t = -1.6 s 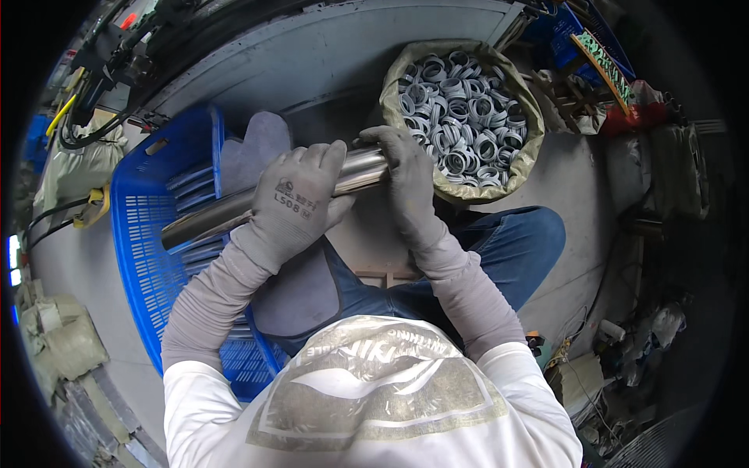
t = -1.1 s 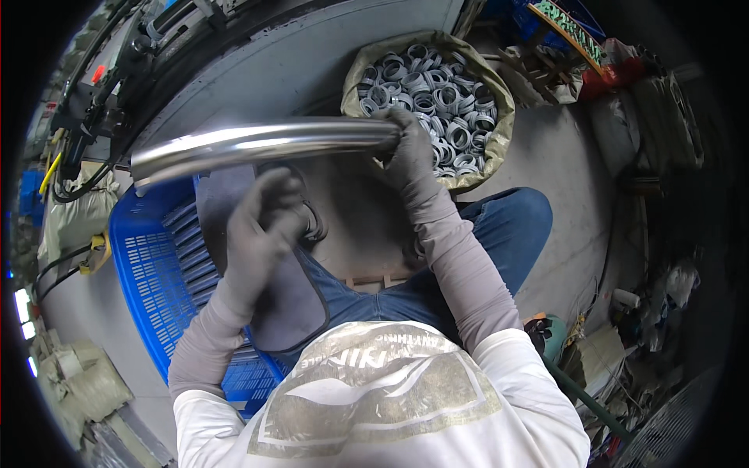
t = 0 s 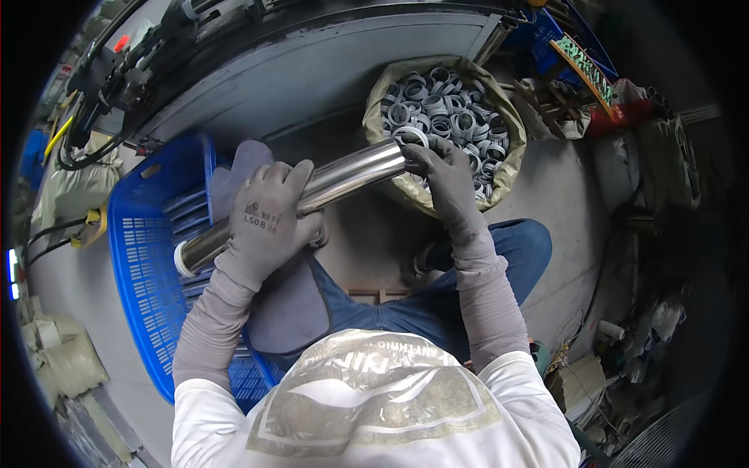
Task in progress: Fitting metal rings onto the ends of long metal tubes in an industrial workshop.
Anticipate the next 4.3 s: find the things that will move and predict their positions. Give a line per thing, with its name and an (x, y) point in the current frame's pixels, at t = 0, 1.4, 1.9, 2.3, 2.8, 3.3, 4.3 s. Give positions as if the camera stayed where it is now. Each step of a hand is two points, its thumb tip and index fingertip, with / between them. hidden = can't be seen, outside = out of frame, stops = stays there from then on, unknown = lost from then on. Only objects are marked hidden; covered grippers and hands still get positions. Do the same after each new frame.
shiny steel tube: (293, 199) (271, 197) (271, 197) (275, 197) (252, 18) outside hidden
gray metal ring: (183, 260) (174, 273) (178, 270) (175, 267) (130, 109) hidden hidden
gray metal ring: (411, 140) (372, 141) (370, 136) (377, 143) outside hidden hidden
gray metal ring: hidden hidden hidden hidden (471, 125) (500, 120) (488, 124)
left hand: (310, 216)/(308, 167) (277, 220)/(272, 171) (279, 217)/(270, 169) (282, 217)/(275, 169) (273, 33)/outside outside (231, 311)/(222, 299)
right hand: (413, 144)/(406, 142) (433, 132)/(437, 123) (438, 176)/(455, 166) (452, 148)/(454, 148) (475, 142)/(475, 129) (520, 118)/(494, 103) (505, 112)/(479, 106)

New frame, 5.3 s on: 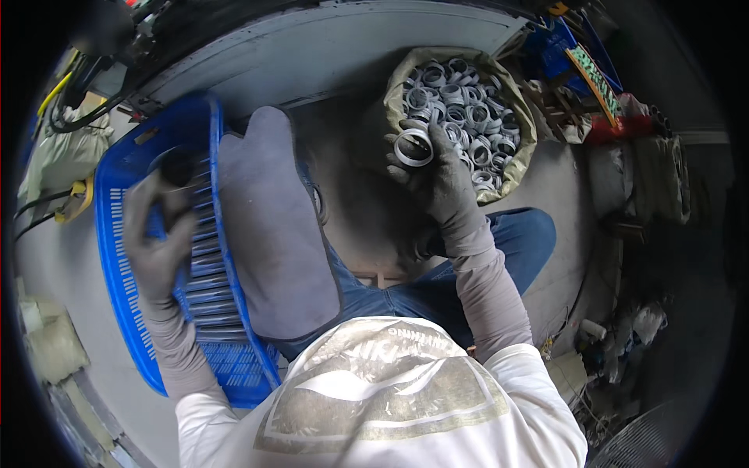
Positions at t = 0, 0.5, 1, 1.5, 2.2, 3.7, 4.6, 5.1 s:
shiny steel tube: (176, 193) (287, 197) (280, 200) (256, 43) (329, 170) (304, 160) outside outside
gray metal ring: (413, 147) (397, 165) (394, 145) (390, 121) (194, 224) (188, 236) (159, 47) outside
gray metal ring: hidden hidden hidden hidden (440, 153) (411, 113) outside outside
left hand: (195, 216)/(179, 183) (354, 204)/(357, 150) (362, 197)/(372, 144) (259, 84)/(264, 37) (343, 191)/(347, 136) (300, 185)/(297, 131) (309, 7)/outside outside
right hand: (440, 127)/(406, 124) (400, 151)/(380, 137) (378, 152)/(374, 135) (421, 109)/(430, 99) (432, 165)/(423, 124) (428, 150)/(429, 134) (496, 135)/(487, 118) (475, 133)/(469, 115)

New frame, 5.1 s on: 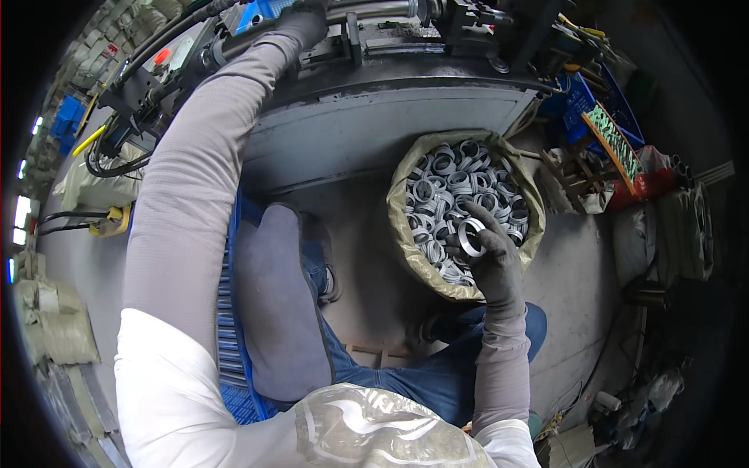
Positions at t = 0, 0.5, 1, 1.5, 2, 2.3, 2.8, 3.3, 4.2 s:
shiny steel tube: hidden hidden hidden (213, 306) (286, 290) (288, 292) (313, 223) (301, 254) (304, 279)
gray metal ring: (472, 238) (510, 226) (481, 237) (435, 253) (387, 270) (386, 273) (307, 287) (195, 302) (202, 318)
left hand: (314, 22)/(318, 3) (220, 239)/(217, 224) (255, 316)/(255, 310) (217, 288)/(211, 285) (335, 302)/(343, 255) (344, 298)/(354, 256) (318, 303)/(321, 268) (285, 269)/(286, 214) (314, 299)/(315, 249)
right hand: (464, 240)/(463, 217) (514, 220)/(504, 201) (468, 240)/(472, 210) (448, 229)/(421, 227) (392, 257)/(374, 245) (388, 257)/(375, 247) (398, 255)/(421, 228) (476, 197)/(487, 180) (415, 273)/(420, 211)

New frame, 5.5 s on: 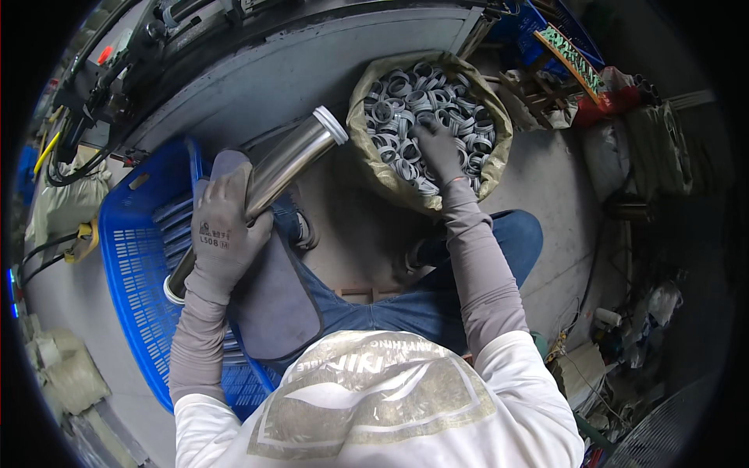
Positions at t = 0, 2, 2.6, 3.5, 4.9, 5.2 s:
shiny steel tube: hidden hidden hidden (248, 227) (274, 189) (274, 197)
gray metal ring: hidden (464, 136) (439, 135) (356, 182) (183, 265) (174, 273)
left hand: (262, 214)/(251, 167) (225, 73)/(224, 42) (233, 275)/(232, 266) (311, 224)/(302, 176) (286, 208)/(282, 157) (281, 211)/(277, 164)
right hand: (412, 125)/(416, 118) (464, 147)/(467, 124) (431, 152)/(430, 119) (350, 170)/(331, 157) (385, 148)/(375, 129) (410, 146)/(412, 121)

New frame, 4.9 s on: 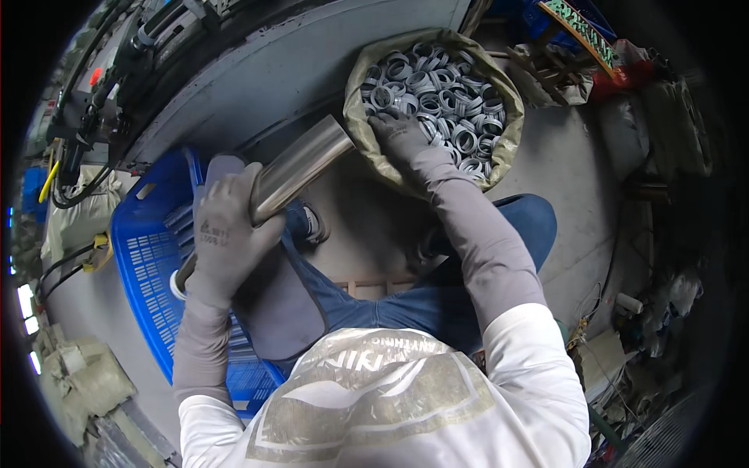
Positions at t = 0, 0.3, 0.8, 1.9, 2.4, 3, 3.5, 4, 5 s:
shiny steel tube: (258, 199) (262, 205) (264, 212) (263, 218) (242, 207) (245, 209) (219, 35) outside hidden
gray metal ring: (178, 284) (173, 290) (173, 288) (173, 283) (169, 296) (171, 295) (118, 121) hidden hidden
gray metal ring: hidden hidden (378, 146) (363, 162) (326, 127) (331, 131) outside outside hidden
gray metal ring: hidden hidden hidden hidden hidden (391, 127) (450, 120) (437, 124) (443, 118)
left hand: (273, 216)/(261, 165) (271, 218)/(260, 172) (276, 227)/(264, 176) (287, 230)/(274, 177) (249, 226)/(232, 181) (253, 226)/(234, 183) (227, 47)/(223, 4) outside (237, 271)/(232, 258)
right hand: (382, 136)/(370, 117) (406, 133)/(406, 106) (396, 135)/(370, 116) (360, 137)/(341, 132) (417, 106)/(430, 98) (385, 127)/(395, 122) (443, 123)/(438, 89) (433, 131)/(431, 121) (436, 135)/(432, 110)

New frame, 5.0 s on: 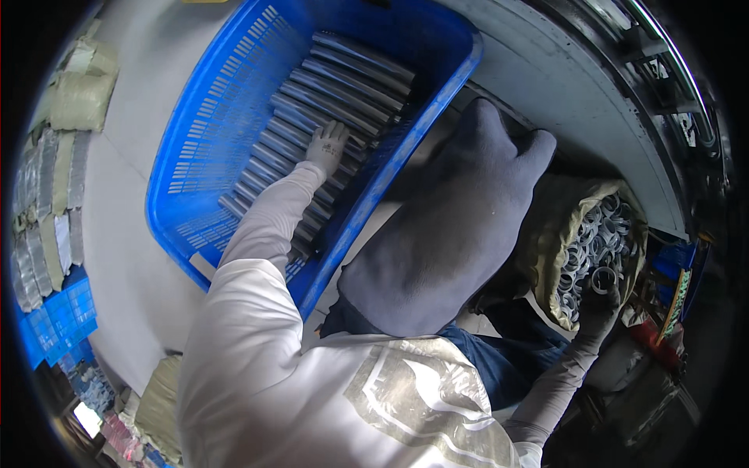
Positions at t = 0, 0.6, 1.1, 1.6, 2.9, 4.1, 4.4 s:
shiny steel tube: hidden (302, 179) (509, 226) (511, 232) (557, 230) (543, 235) (542, 219)
gray metal ring: (604, 280) (577, 264) (575, 274) hidden (479, 233) (448, 194) (433, 201)
gray metal ring: hidden hidden hidden hidden (591, 254) (606, 253) (610, 253)
left hand: (335, 146)/(343, 132) (336, 151)/(334, 131) (525, 262)/(578, 234) (531, 269)/(574, 247) (545, 241)/(581, 217) (523, 250)/(571, 222) (514, 232)/(560, 202)
right hand: (590, 280)/(604, 267) (582, 268)/(587, 248) (586, 268)/(581, 245) (580, 263)/(574, 241) (577, 256)/(588, 257) (611, 267)/(605, 245) (595, 252)/(594, 261)

